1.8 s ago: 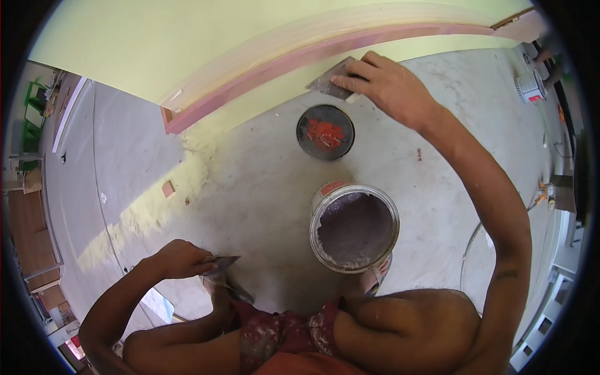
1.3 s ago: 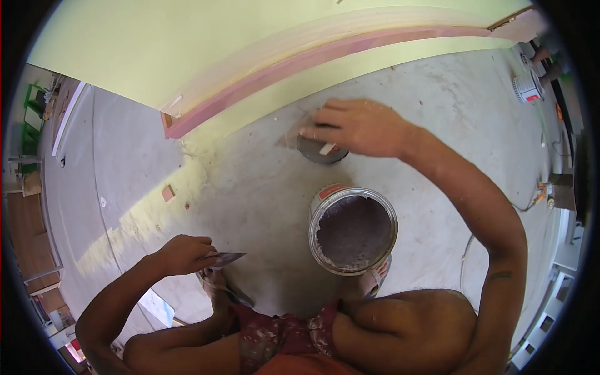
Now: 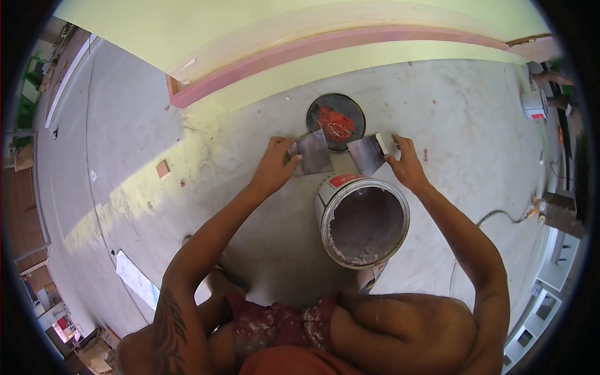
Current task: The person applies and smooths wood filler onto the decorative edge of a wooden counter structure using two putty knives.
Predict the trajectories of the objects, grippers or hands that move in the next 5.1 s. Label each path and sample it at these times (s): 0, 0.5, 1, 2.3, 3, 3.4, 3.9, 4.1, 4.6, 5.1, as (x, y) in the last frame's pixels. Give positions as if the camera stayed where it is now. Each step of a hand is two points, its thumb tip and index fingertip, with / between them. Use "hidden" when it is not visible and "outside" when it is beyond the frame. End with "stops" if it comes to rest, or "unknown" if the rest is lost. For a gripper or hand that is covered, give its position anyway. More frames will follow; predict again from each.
wide putty knife with dark grip: (309, 154) (332, 156) (332, 156) hidden hidden hidden hidden hidden hidden hidden
left hand: (299, 157)/(294, 140) (286, 243)/(284, 239) unknown
right hand: (388, 156)/(394, 137) (433, 238)/(433, 236) outside unknown

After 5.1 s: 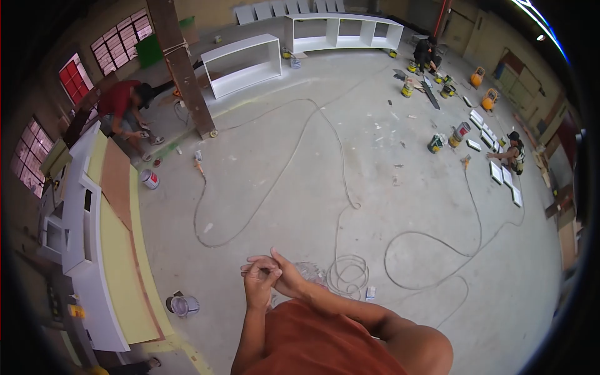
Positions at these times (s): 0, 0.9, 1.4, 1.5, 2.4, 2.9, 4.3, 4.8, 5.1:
left hand: (278, 270)/(272, 268) (182, 316)/(181, 295) (179, 358)/(183, 349) (189, 370)/(190, 363) (246, 366)/(244, 362) (267, 361)/(271, 358) outside outside unknown
right hand: (273, 249)/(249, 261) (189, 322)/(172, 310) (167, 355)/(176, 363) (158, 370)/(168, 374) (240, 263)/(234, 266) (204, 322)/(208, 322) outside outside outside

